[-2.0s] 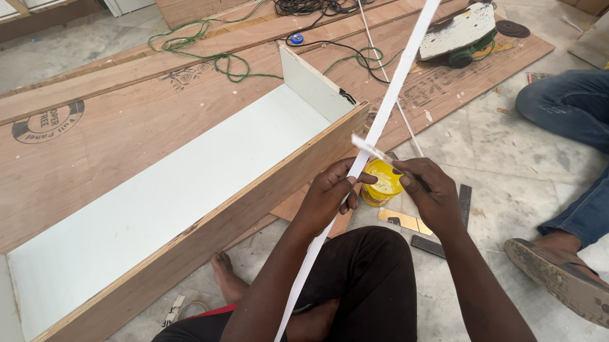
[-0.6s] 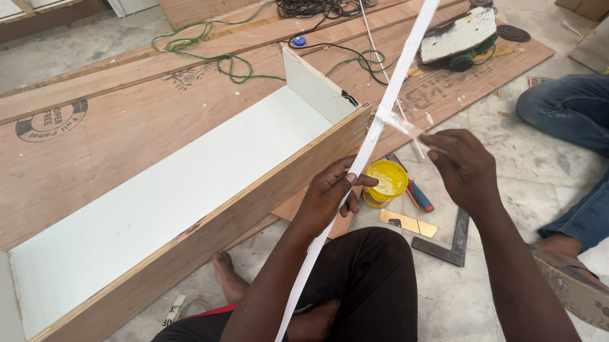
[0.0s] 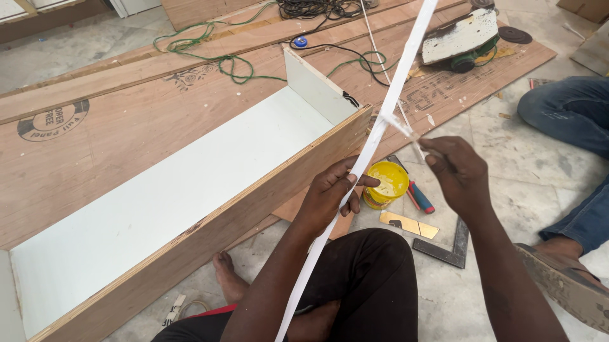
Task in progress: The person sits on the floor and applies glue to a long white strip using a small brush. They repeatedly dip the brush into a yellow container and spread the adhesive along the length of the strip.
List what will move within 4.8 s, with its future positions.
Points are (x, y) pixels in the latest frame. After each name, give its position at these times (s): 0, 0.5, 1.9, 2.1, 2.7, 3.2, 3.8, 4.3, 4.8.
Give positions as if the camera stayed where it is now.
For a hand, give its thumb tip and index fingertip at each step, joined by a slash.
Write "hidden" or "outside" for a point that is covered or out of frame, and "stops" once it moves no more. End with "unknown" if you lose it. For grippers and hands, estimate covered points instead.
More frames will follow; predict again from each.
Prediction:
long white edge-banding strip: (360, 171) (355, 171) (352, 172) (348, 173) (348, 173) (347, 174) (358, 173) (351, 175) (353, 175)
small flat glue brush: (407, 132) (385, 155) (380, 164) (388, 164) (369, 161) (382, 169) (385, 144) (399, 147) (374, 157)
left hand: (352, 176)/(364, 158) (351, 177)/(361, 168) (348, 176)/(355, 172) (346, 181)/(356, 174) (348, 181)/(359, 168) (346, 178)/(354, 172) (352, 176)/(364, 175) (347, 191)/(358, 171) (347, 190)/(359, 170)
right hand: (426, 157)/(424, 143) (398, 180)/(398, 164) (397, 190)/(395, 174) (413, 186)/(409, 171) (397, 180)/(392, 165) (409, 189)/(405, 175) (395, 171)/(391, 159) (421, 174)/(419, 159) (410, 182)/(396, 166)

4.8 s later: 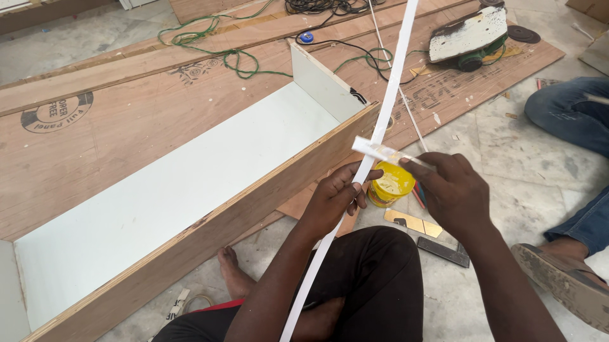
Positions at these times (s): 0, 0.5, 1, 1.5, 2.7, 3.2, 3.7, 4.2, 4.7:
small flat glue brush: (385, 154) (397, 142) (394, 152) (402, 145) (405, 150) (377, 171) (391, 176) (400, 141) (384, 161)
right hand: (421, 180)/(407, 162) (420, 169)/(416, 154) (407, 178)/(406, 163) (425, 172)/(422, 158) (429, 180)/(424, 164) (408, 192)/(402, 177) (414, 197)/(410, 181) (427, 165)/(419, 150) (411, 187)/(403, 172)

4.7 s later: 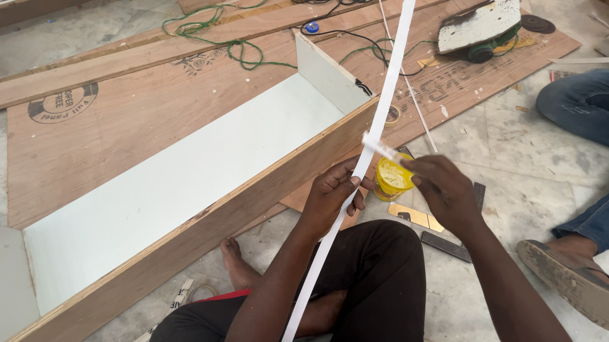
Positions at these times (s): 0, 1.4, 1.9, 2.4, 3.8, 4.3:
small flat glue brush: (388, 153) (421, 177) (405, 176) (391, 175) (381, 167) (379, 179)
left hand: (356, 180)/(365, 160) (349, 184)/(354, 174) (342, 191)/(348, 184) (344, 195)/(352, 183) (343, 203)/(354, 190) (344, 204)/(354, 189)
right hand: (415, 179)/(407, 165) (441, 190)/(433, 182) (400, 177)/(399, 176) (387, 175)/(388, 175) (397, 198)/(394, 182) (401, 211)/(393, 193)

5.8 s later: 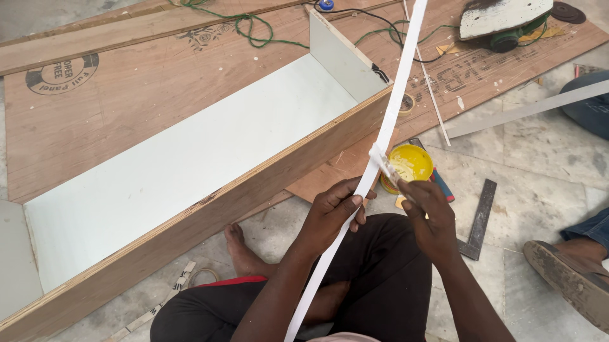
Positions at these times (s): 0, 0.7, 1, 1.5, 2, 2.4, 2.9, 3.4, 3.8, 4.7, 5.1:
long white edge-banding strip: (372, 168) (366, 169) (363, 171) (351, 175) (350, 189) (340, 192) stops
small flat glue brush: (388, 170) (393, 162) (386, 168) (388, 155) (385, 164) (386, 162) (366, 173) (382, 168) (368, 175) (369, 176) (381, 163)
left hand: (358, 197)/(369, 182) (356, 197)/(367, 182) (352, 192)/(361, 177) (350, 181)/(356, 169) (347, 194)/(354, 190) (334, 213)/(345, 203) (337, 211)/(348, 199) (338, 211)/(347, 200) (339, 210)/(349, 197) (339, 204)/(349, 192) (339, 205)/(348, 191)
right hand: (405, 203)/(403, 184) (422, 191)/(413, 174) (416, 196)/(407, 179) (403, 187)/(399, 169) (397, 190)/(392, 175) (397, 188)/(392, 173) (377, 202)/(376, 182) (403, 192)/(396, 179) (389, 195)/(379, 178) (386, 204)/(378, 183) (404, 189)/(395, 174)

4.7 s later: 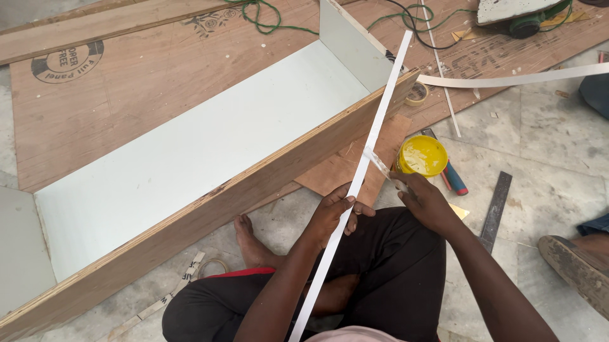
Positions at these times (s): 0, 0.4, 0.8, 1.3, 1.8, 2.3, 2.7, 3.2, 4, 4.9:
small flat glue brush: (383, 168) (396, 154) (378, 166) (385, 185) (375, 174) (379, 168) (392, 162) (377, 161) (390, 157) (382, 185)
right hand: (400, 197)/(393, 175) (419, 181)/(410, 166) (400, 187)/(389, 170) (405, 210)/(395, 190) (396, 196)/(386, 179) (393, 195)/(388, 175) (411, 186)/(402, 169) (395, 187)/(387, 167) (409, 180)/(400, 161) (406, 204)/(393, 186)

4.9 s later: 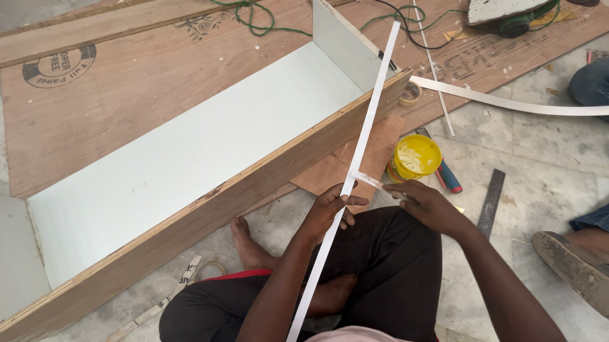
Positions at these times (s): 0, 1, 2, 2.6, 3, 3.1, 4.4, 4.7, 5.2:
small flat glue brush: (378, 184) (387, 153) (386, 155) (389, 154) (387, 150) (390, 150) (431, 151) (449, 166) (458, 174)
right hand: (402, 203)/(388, 185) (408, 170)/(400, 159) (408, 172)/(399, 160) (411, 173)/(401, 160) (408, 170)/(398, 156) (410, 169)/(401, 155) (451, 165)/(442, 151) (472, 180)/(462, 169) (484, 185)/(474, 174)

